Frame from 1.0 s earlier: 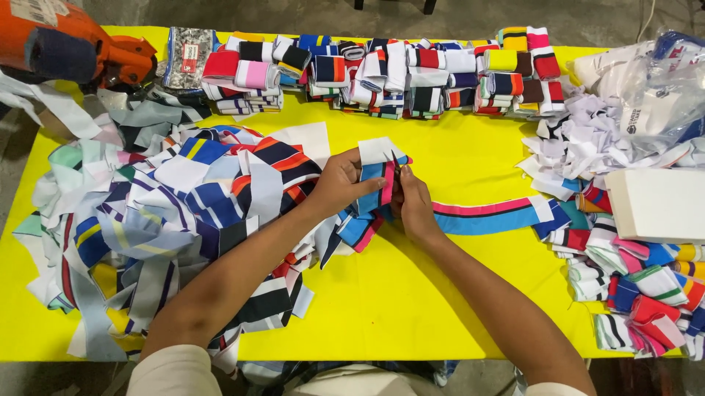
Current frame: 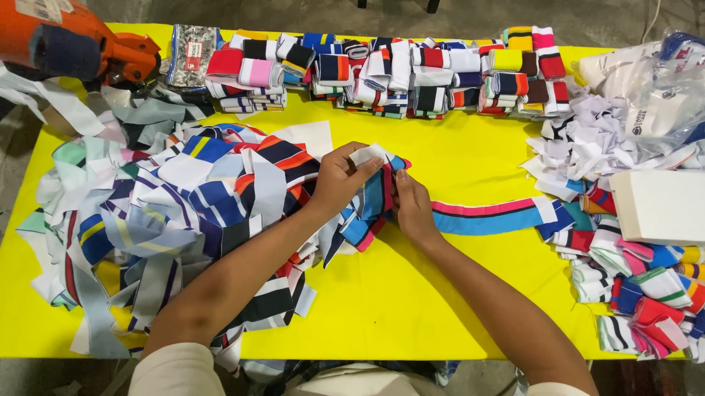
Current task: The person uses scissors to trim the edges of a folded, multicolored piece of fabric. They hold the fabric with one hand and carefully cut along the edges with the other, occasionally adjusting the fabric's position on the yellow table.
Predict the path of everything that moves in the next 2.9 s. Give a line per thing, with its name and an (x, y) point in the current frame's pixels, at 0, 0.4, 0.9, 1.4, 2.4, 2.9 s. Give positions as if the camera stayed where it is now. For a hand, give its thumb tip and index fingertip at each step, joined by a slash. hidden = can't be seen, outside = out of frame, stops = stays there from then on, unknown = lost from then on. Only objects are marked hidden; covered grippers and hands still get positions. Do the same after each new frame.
left hand: (377, 160)/(376, 150) (371, 157)/(370, 146) (371, 154)/(371, 144) (376, 162)/(377, 153) (383, 172)/(386, 152) (384, 177)/(387, 155)

